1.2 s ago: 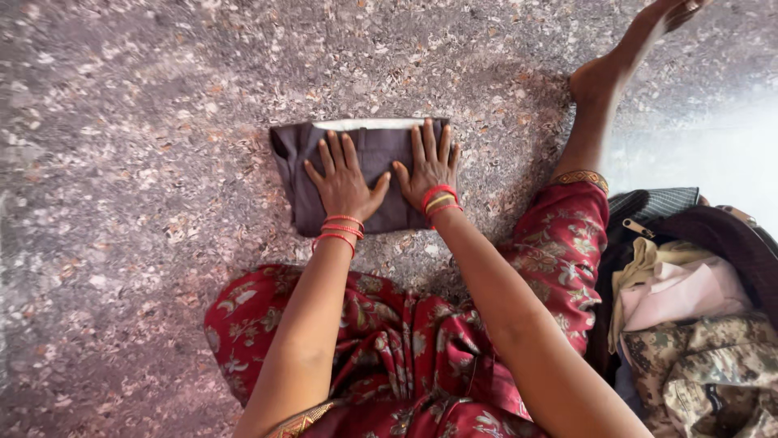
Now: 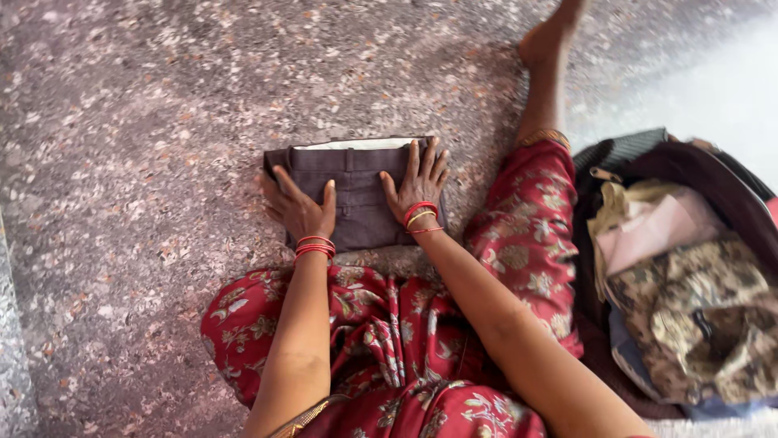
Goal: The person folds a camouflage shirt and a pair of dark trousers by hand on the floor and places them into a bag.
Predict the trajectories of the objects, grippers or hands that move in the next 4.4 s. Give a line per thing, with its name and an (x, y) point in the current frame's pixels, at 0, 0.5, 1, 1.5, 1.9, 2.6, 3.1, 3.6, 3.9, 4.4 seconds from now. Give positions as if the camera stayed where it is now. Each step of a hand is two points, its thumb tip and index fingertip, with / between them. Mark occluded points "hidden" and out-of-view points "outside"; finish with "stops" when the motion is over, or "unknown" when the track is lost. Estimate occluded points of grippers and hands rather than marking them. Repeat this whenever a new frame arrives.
dark folded trousers: (355, 195) (320, 178) (317, 185) (300, 169) (523, 191) (557, 223) (550, 223) (555, 232) (516, 233) (496, 225)
stack of folded camouflage, pink and blue clothes: (687, 298) (687, 298) (687, 298) (687, 298) (687, 298) (687, 298) (686, 236) (672, 235) (716, 282) (614, 301)
red and black checkered bag: (687, 268) (687, 268) (687, 268) (687, 268) (687, 268) (667, 257) (651, 249) (652, 250) (735, 273) (735, 273)
left hand: (330, 183)/(276, 167) (315, 197)/(260, 202) (305, 211)/(284, 213) (308, 229)/(291, 222) (512, 232)/(507, 195) (592, 304)/(645, 279) (585, 300)/(633, 274) (574, 306)/(627, 281) (543, 329)/(585, 291) (599, 319)/(578, 283)
right hand: (383, 174)/(417, 141) (397, 187)/(447, 157) (389, 205)/(414, 185) (410, 207)/(427, 180) (714, 336)/outside (733, 286)/(727, 292) (725, 222)/(731, 213) (704, 226)/(713, 217) (717, 289)/(730, 277) (662, 279)/(659, 267)

